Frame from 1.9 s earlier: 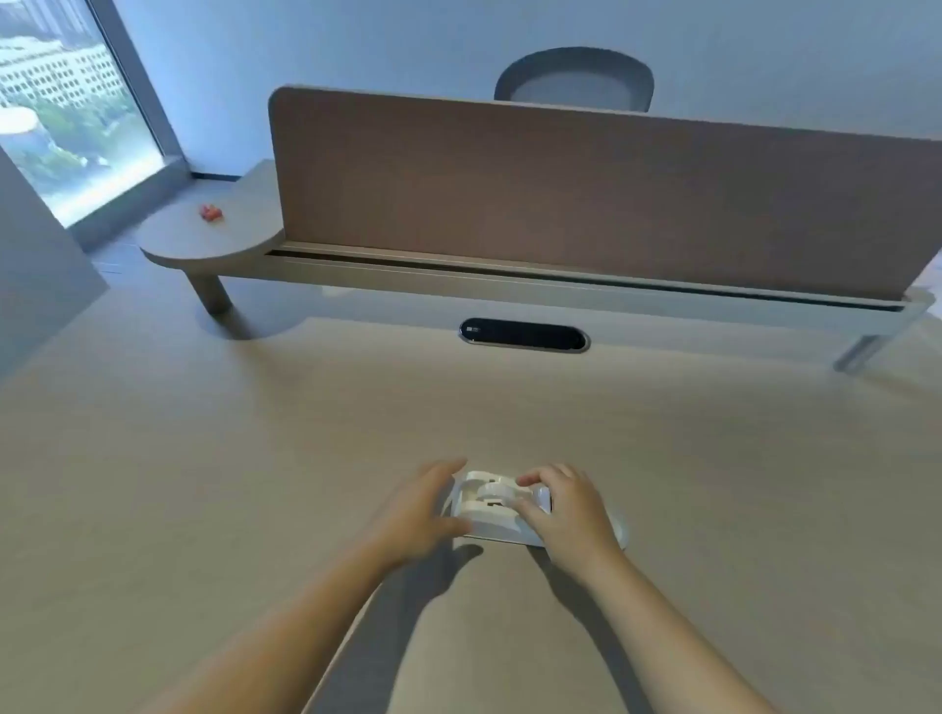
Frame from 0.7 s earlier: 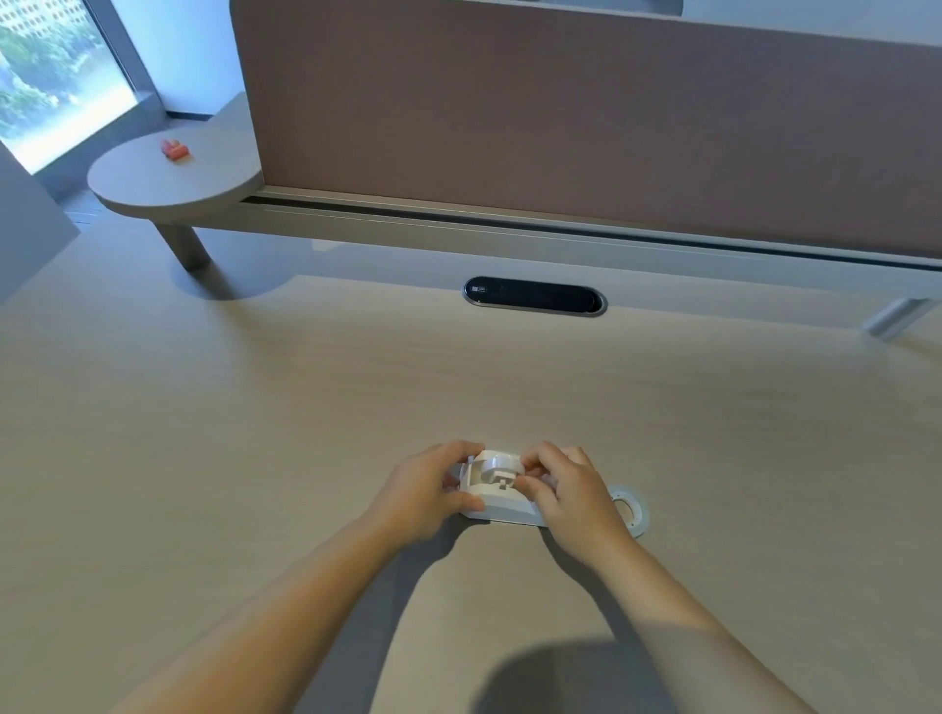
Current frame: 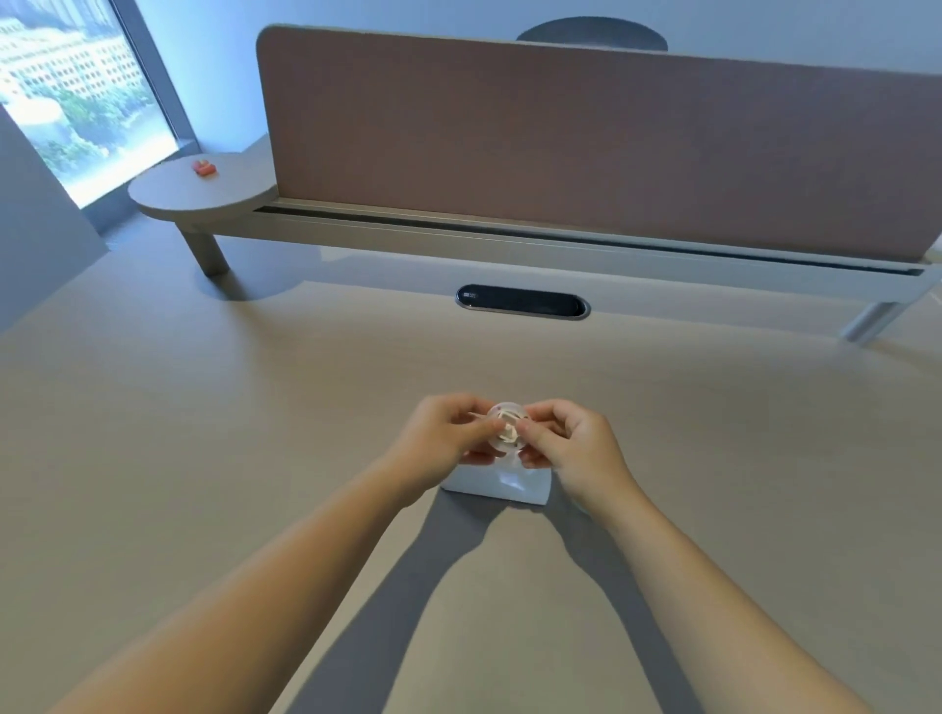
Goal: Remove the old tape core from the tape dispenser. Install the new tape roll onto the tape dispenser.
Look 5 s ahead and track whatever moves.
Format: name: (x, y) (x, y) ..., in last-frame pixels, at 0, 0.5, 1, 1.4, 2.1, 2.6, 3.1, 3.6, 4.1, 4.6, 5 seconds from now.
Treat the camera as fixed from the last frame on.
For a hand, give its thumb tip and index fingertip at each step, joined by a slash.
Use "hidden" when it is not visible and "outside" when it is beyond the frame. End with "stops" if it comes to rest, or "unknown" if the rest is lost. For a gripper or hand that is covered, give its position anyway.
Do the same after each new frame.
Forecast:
empty white tape core ring: (506, 424) (511, 601) (553, 587) (544, 559) (579, 539) (545, 542) (558, 575) stops
small white plastic spindle hub: (508, 433) (512, 587) (508, 562) (503, 547) hidden hidden hidden (477, 512) (513, 534) (514, 540) (513, 549)
full roll of clear tape: (599, 492) (599, 492) (599, 492) (599, 492) (599, 492) (608, 497) (596, 518) (561, 521) (516, 535) (514, 535) (513, 544)
left hand: (507, 419)/(515, 419) (517, 574)/(531, 579) (513, 557)/(515, 559) (518, 520)/(524, 527) (565, 510)/(574, 532) (541, 509)/(541, 515) (498, 523)/(490, 487) (484, 507)/(477, 497) (515, 524)/(521, 528) (501, 516)/(521, 534) (514, 533)/(529, 539)
right hand: (510, 418)/(511, 422) (512, 560)/(504, 559) (562, 557)/(549, 548) (550, 523)/(547, 540) (598, 495)/(628, 466) (588, 511)/(617, 476) (587, 524)/(598, 491) (561, 526)/(566, 480) (515, 530)/(513, 495) (514, 521)/(515, 486) (510, 524)/(517, 520)

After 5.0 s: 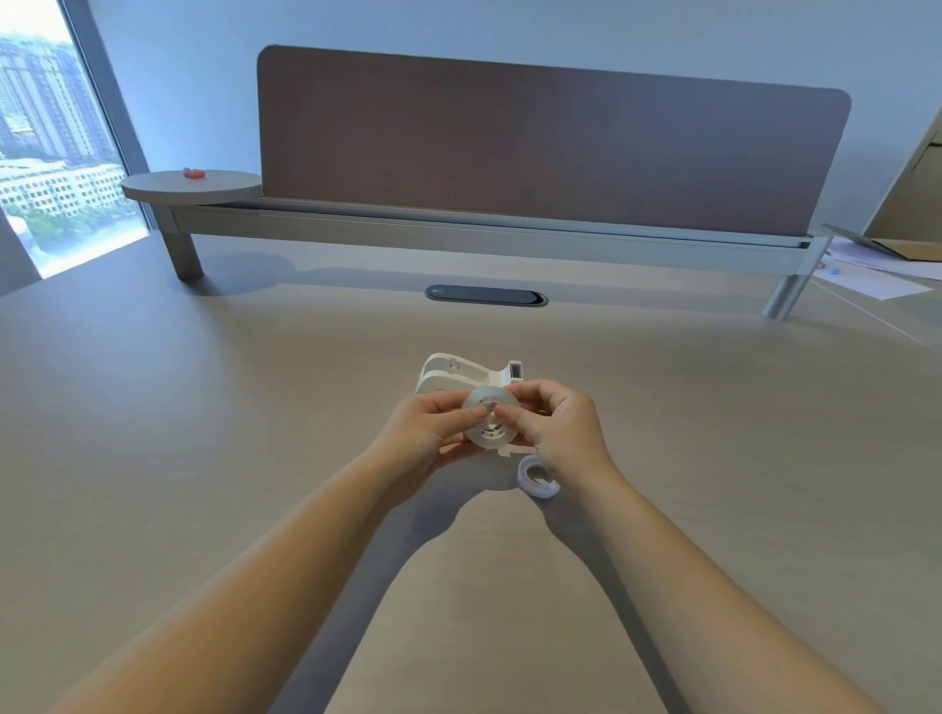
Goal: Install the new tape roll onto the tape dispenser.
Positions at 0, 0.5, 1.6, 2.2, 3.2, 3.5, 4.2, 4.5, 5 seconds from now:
left hand: (492, 402)/(507, 400) (487, 397)/(507, 402) (488, 403)/(504, 406) (492, 412)/(490, 409) (493, 427)/(507, 413) (488, 427)/(501, 412) (477, 418)/(487, 405) (479, 403)/(486, 393) (480, 404)/(491, 396)
right hand: (487, 403)/(494, 394) (488, 408)/(486, 407) (484, 410)/(478, 409) (484, 407)/(483, 410) (491, 410)/(491, 416) (485, 408)/(482, 412) (481, 404)/(477, 408) (473, 400)/(477, 393) (477, 405)/(475, 393)

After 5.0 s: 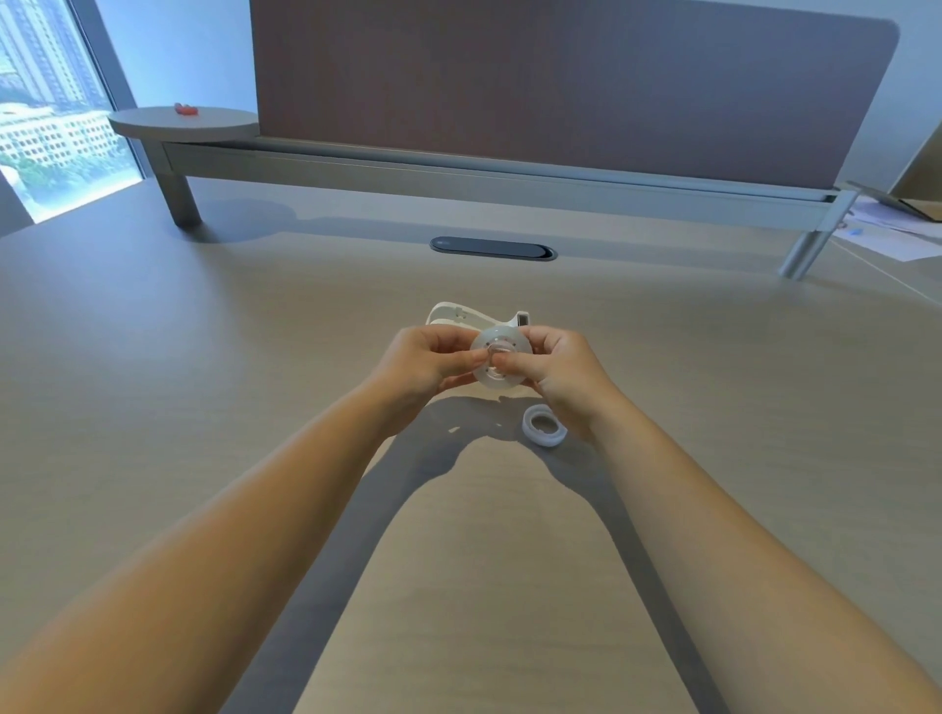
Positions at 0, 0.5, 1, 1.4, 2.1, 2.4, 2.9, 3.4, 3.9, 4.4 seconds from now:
small white plastic spindle hub: (500, 358) (503, 366) (506, 357) (506, 355) (502, 349) (504, 345) (499, 348) (499, 345) (499, 348) (489, 338)
full roll of clear tape: (502, 358) (505, 362) (507, 355) (508, 352) (505, 347) (507, 342) (502, 344) (499, 342) (501, 345) (490, 332)
left hand: (487, 352)/(498, 345) (495, 368)/(502, 351) (494, 358)/(503, 348) (492, 353)/(510, 348) (489, 349)/(497, 343) (490, 337)/(498, 341) (491, 339)/(496, 336) (489, 320)/(502, 330) (488, 326)/(506, 335) (476, 319)/(491, 321)
right hand: (484, 352)/(482, 341) (492, 348)/(486, 351) (498, 338)/(489, 344) (498, 344)/(496, 347) (494, 340)/(491, 339) (496, 336)/(493, 343) (491, 345)/(482, 336) (496, 338)/(486, 336) (499, 346)/(496, 341) (489, 333)/(483, 324)

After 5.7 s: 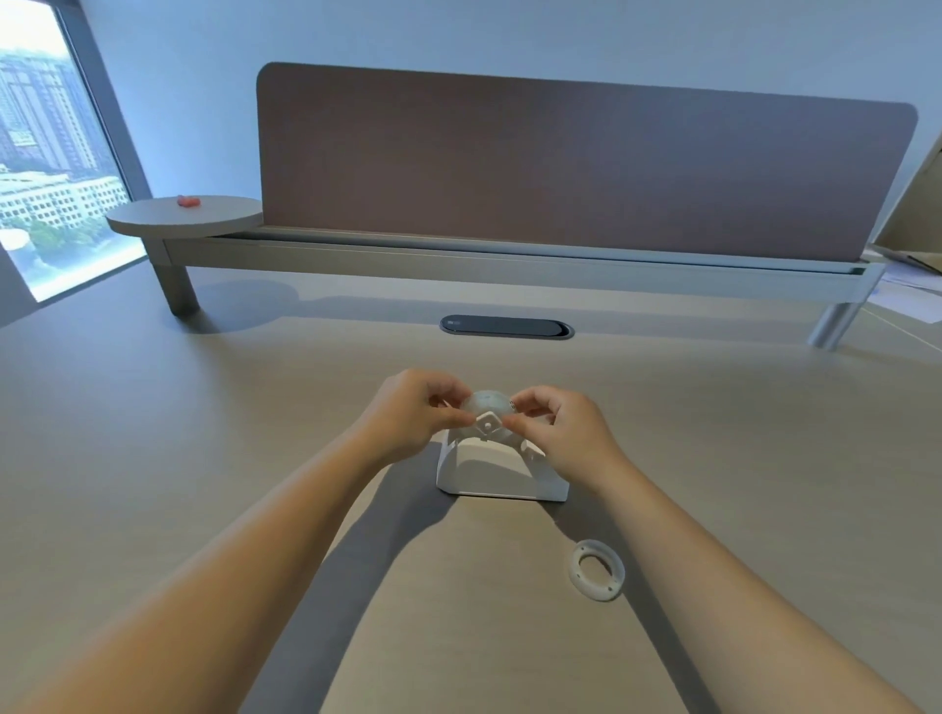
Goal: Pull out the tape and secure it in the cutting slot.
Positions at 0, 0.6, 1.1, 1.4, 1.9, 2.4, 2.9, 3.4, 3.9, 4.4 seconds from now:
full roll of clear tape: (489, 412) (483, 426) (489, 430) (495, 430) (492, 430) (495, 430) (499, 430) (489, 430) stops
left hand: (476, 409)/(479, 399) (468, 415)/(476, 416) (474, 418)/(478, 420) (487, 418)/(492, 409) (484, 422)/(488, 412) (487, 419)/(489, 412) (487, 418)/(491, 412) (496, 451)/(489, 411) stops
right hand: (496, 410)/(497, 402) (496, 426)/(491, 418) (506, 425)/(499, 407) (517, 434)/(518, 436) (506, 421)/(502, 418) (525, 423)/(527, 450) (510, 413)/(514, 429) (538, 412)/(561, 411) (606, 416)/(586, 426) (596, 441)/(565, 431)

